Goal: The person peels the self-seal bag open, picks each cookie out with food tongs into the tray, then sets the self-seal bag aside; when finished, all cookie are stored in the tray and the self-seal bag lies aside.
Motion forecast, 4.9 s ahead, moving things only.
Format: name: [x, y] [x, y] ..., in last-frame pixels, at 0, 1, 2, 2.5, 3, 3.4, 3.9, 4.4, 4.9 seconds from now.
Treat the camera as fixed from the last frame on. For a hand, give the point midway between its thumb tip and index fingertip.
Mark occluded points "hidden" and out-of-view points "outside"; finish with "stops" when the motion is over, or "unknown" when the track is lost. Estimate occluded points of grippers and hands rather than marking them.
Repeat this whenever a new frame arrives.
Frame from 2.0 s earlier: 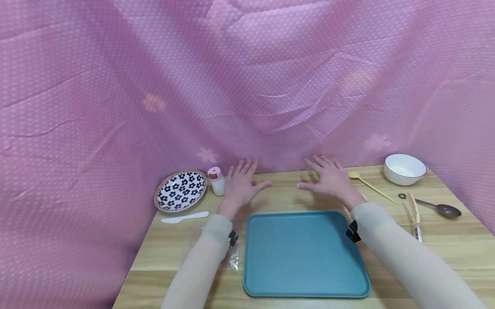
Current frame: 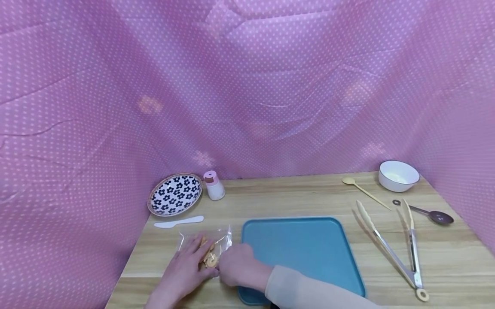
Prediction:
right hand: [222, 270] [214, 265] [226, 257] [225, 244] [227, 245] [232, 240] [239, 234] [326, 223] [399, 254]

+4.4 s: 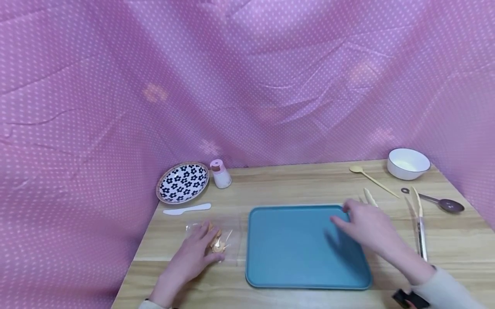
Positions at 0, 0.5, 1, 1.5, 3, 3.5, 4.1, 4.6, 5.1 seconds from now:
metal tongs with cream tips: [411, 228] [406, 233] [399, 224] [335, 219] [263, 228] [258, 226] [252, 225] [265, 223] [310, 221]
small golden swirl cookie: hidden hidden hidden hidden [215, 234] [215, 234] [215, 232] [226, 228] [268, 220]
right hand: [333, 213] [407, 245] [399, 237] [329, 222] [261, 229] [254, 226] [250, 225] [265, 223] [311, 221]

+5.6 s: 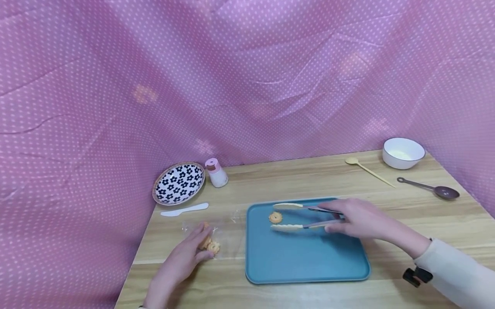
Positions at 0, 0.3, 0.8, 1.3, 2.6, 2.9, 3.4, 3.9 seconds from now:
metal tongs with cream tips: [313, 217] [289, 221] [262, 224] [250, 231] [256, 228] [263, 227] [301, 215] [339, 215]
small golden swirl cookie: [213, 247] [213, 247] [213, 247] [213, 247] [220, 244] [227, 241] [261, 223] [298, 216]
right hand: [316, 217] [292, 221] [261, 224] [251, 231] [258, 225] [267, 223] [306, 214] [346, 214]

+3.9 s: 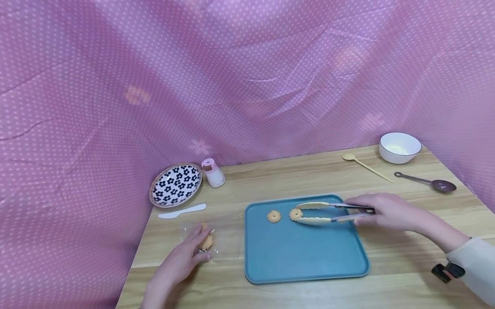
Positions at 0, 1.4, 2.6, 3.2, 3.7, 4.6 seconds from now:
metal tongs with cream tips: [336, 212] [258, 226] [249, 233] [280, 222] [341, 215] [328, 214]
flower-shaped cookie with dark base: [207, 243] [207, 243] [211, 241] [239, 224] [299, 209] [313, 210]
right hand: [344, 211] [260, 225] [250, 232] [284, 222] [348, 217] [335, 217]

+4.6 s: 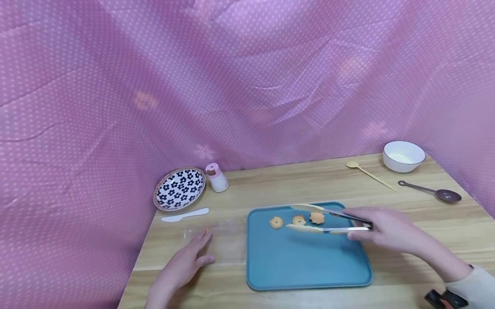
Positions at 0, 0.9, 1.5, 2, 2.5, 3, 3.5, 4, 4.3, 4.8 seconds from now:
metal tongs with cream tips: [331, 221] [278, 230] [273, 229] [269, 230] [266, 234] [262, 234] [257, 236] [244, 232] [242, 233] [237, 233]
right hand: [338, 224] [278, 230] [272, 229] [270, 231] [267, 234] [262, 234] [258, 235] [243, 233] [238, 233] [234, 237]

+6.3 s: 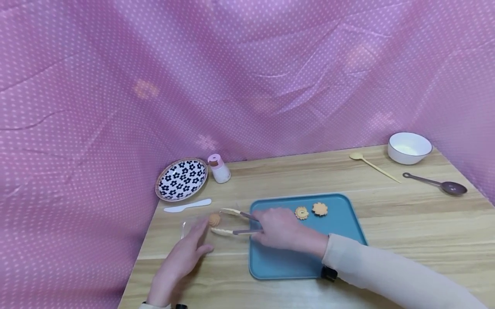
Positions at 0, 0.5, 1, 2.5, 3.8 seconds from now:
metal tongs with cream tips: [249, 224] [243, 224] [242, 224] [323, 254] [424, 218]
round brown cookie: [214, 220] [212, 216] [212, 215] [279, 246] [280, 246]
left hand: [207, 230] [206, 230] [204, 230] [206, 240] [207, 241]
right hand: [249, 228] [242, 230] [240, 228] [329, 257] [425, 238]

